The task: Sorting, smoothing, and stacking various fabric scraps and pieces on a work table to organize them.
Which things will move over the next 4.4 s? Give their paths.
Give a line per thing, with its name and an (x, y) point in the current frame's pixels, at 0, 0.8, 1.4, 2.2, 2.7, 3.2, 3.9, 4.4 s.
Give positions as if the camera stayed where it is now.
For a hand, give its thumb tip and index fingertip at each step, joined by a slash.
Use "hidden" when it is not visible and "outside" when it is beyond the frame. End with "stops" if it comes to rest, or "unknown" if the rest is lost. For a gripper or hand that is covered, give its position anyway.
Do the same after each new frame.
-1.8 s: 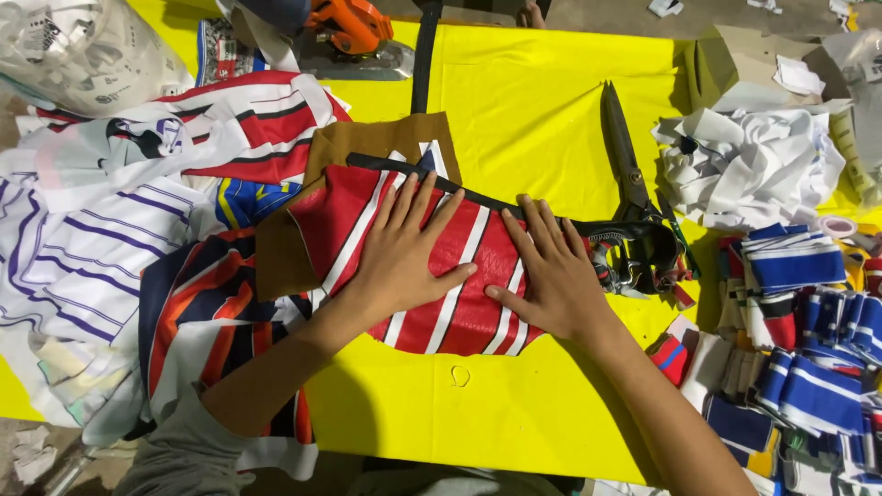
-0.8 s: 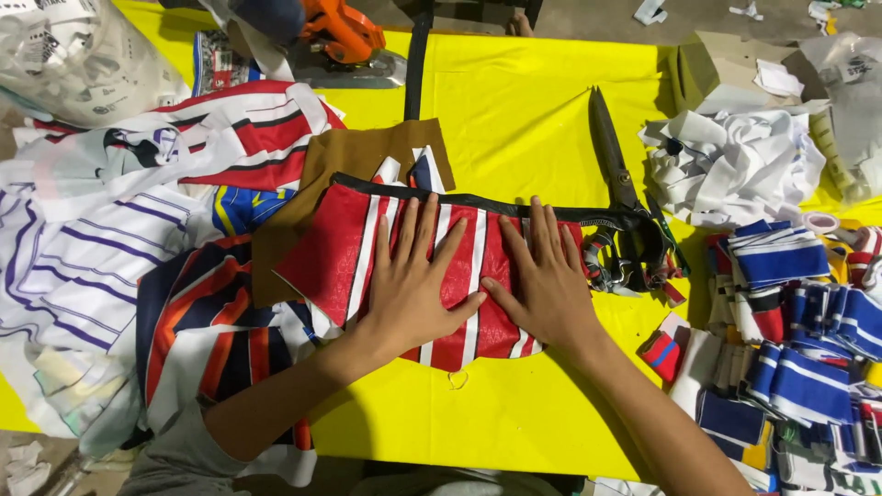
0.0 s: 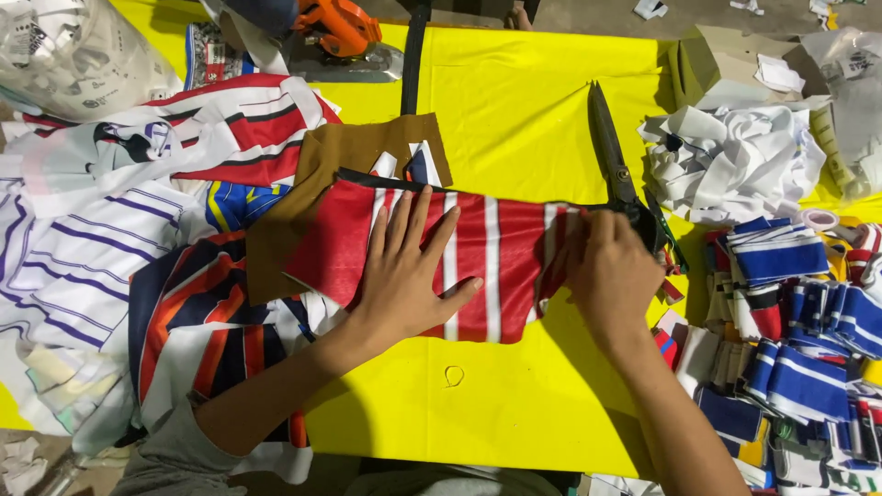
small red fabric piece with white stripes: (441, 262) (399, 194) (179, 220) (127, 219) (149, 233) (134, 239) (135, 257) hidden
large red fabric with white and black stripes: (248, 131) (248, 131) (215, 121) (296, 260) (334, 290) (310, 230) (297, 239) (191, 240)
left hand: (478, 285)/(456, 210) (395, 232)/(397, 171) (140, 218)/(124, 189) (232, 236)/(235, 187) (240, 222)/(220, 235) (268, 295)/(189, 241) (188, 281)/(151, 259) (409, 284)/(400, 200)
right hand: (577, 233)/(591, 228) (416, 228)/(413, 193) (215, 161)/(206, 109) (349, 329)/(352, 336) (215, 217)/(254, 218) (299, 200)/(287, 155) (115, 202)/(102, 171) (479, 237)/(483, 234)

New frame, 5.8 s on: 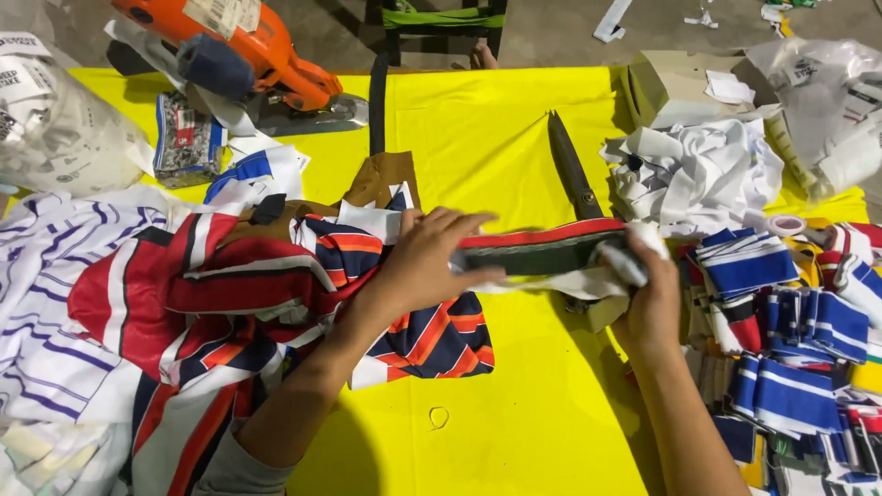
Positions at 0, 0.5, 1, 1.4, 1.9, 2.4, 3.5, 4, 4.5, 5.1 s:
large red fabric with white and black stripes: (207, 289) (207, 289) (207, 289) (207, 289) (207, 289) (207, 289) (207, 289) (174, 310) (170, 303) (170, 303)
navy and orange striped fabric with white edges: (407, 303) (407, 303) (407, 303) (407, 303) (407, 303) (407, 303) (379, 295) (298, 300) (324, 315) (324, 315)
black and red lettered strip with white backing: (551, 255) (532, 267) (540, 265) (565, 264) (529, 261) (532, 267) (529, 260) (557, 259) (511, 289) (511, 311)
left hand: (504, 274)/(490, 221) (456, 279)/(469, 247) (474, 264)/(498, 238) (533, 324)/(548, 234) (516, 260)/(532, 239) (534, 264)/(527, 261) (490, 313)/(488, 244) (321, 360)/(338, 302) (528, 297)/(528, 264) (454, 229)/(480, 214)
right hand: (630, 234)/(620, 242) (567, 256)/(605, 248) (561, 270)/(552, 254) (595, 263)/(574, 248) (539, 285)/(532, 260) (530, 304)/(535, 260) (544, 272)/(544, 253) (575, 271)/(559, 236) (512, 305)/(517, 254) (568, 400)/(510, 375)

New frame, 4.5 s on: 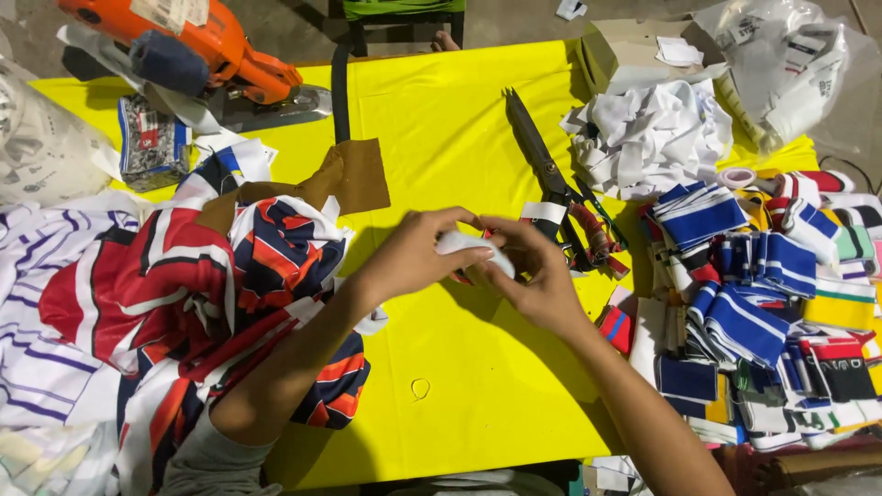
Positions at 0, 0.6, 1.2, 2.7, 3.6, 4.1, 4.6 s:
black and red lettered strip with white backing: (471, 252) (472, 272) (460, 340) (445, 244) (434, 242) (435, 244) (434, 256)
left hand: (486, 257)/(486, 228) (416, 202)/(440, 185) (445, 225)/(468, 198) (451, 246)/(443, 195) (444, 240)/(435, 197) (439, 242)/(434, 202) (421, 207)/(424, 199)
right hand: (474, 268)/(474, 218) (523, 344)/(471, 328) (468, 256)/(473, 244) (473, 290)/(476, 285) (441, 341)/(449, 335) (452, 342)/(452, 337) (443, 354)/(456, 350)

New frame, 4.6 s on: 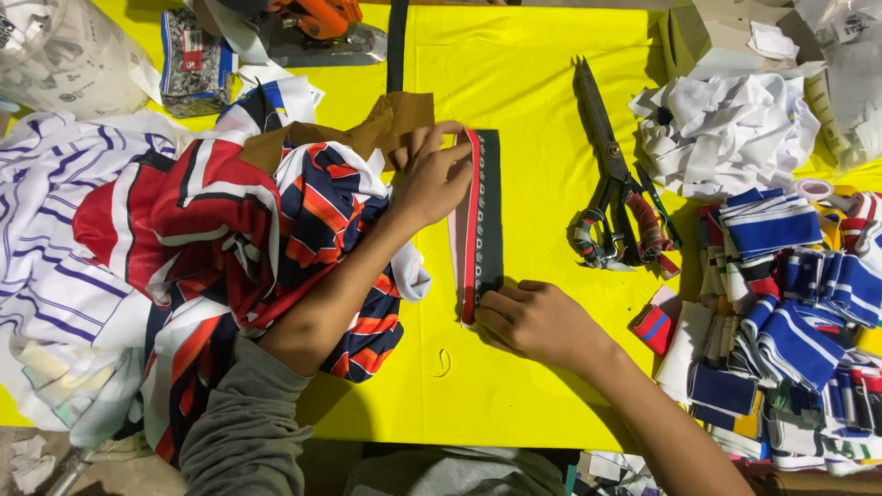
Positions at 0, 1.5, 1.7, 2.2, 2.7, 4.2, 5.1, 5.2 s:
black and red lettered strip with white backing: (478, 223) (478, 216) (477, 218) (475, 230) (476, 234) (499, 228) (776, 323) (871, 348)
left hand: (470, 169)/(472, 162) (472, 177)/(480, 152) (469, 180)/(478, 152) (462, 216)/(493, 146) (469, 234)/(478, 204) (506, 224)/(518, 210) (801, 345)/(826, 309) (870, 339)/outside
right hand: (477, 325)/(490, 322) (487, 177)/(491, 163) (473, 187)/(485, 156) (495, 222)/(490, 212) (489, 253)/(489, 244) (526, 236)/(531, 217) (872, 369)/outside outside

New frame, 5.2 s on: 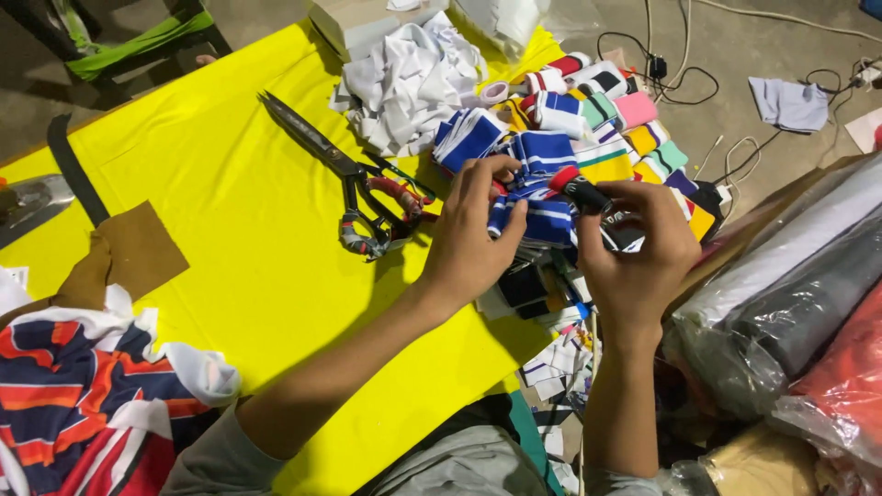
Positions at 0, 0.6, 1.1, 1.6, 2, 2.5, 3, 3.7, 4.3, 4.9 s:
navy and orange striped fabric with white edges: (90, 379) (90, 379) (90, 379) (90, 379) (96, 422) (119, 390) (111, 396) (277, 296) (270, 346) (308, 417)
black and red lettered strip with white backing: (582, 190) (545, 200) (541, 214) (551, 204) stops
left hand: (522, 203)/(519, 167) (517, 244)/(538, 196) (505, 241)/(517, 218) (347, 281)/(340, 233) (71, 423)/outside (25, 450)/outside (24, 456)/outside (194, 320)/(185, 312) (245, 447)/(213, 378) outside
right hand: (589, 201)/(600, 184) (547, 215)/(548, 199) (548, 239)/(542, 220) (344, 275)/(354, 254) (128, 403)/(132, 373) (193, 319)/(228, 295) (85, 347)/(76, 325) (329, 204)/(349, 225) (325, 303)/(322, 323) (426, 375)/(430, 372)

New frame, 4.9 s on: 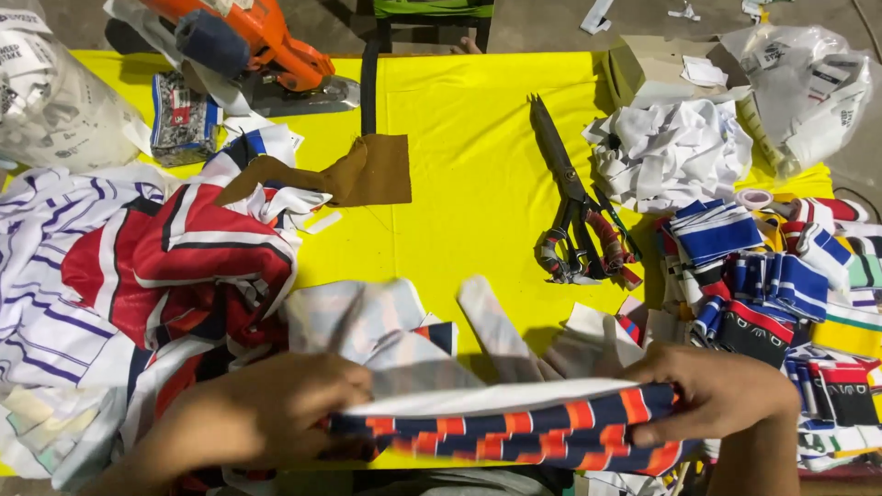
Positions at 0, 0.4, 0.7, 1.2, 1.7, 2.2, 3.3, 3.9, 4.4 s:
navy and orange striped fabric with white edges: (503, 406) (502, 171) (496, 140) (508, 156) (510, 162) (509, 162) (510, 152) (515, 181) (498, 194)
left hand: (319, 434)/(346, 426) (404, 125)/(349, 10) (461, 273)/(459, 217) (472, 285)/(492, 245) (542, 318)/(553, 260) (525, 263)/(534, 213) (490, 218)/(471, 188) (487, 230)/(470, 182) (513, 281)/(496, 218)
right hand: (637, 441)/(620, 435) (607, 161)/(729, 65) (536, 291)/(551, 235) (655, 232)/(695, 206) (584, 256)/(583, 249) (548, 273)/(548, 238) (545, 244)/(558, 239) (503, 368)/(505, 364) (468, 202)/(470, 188)

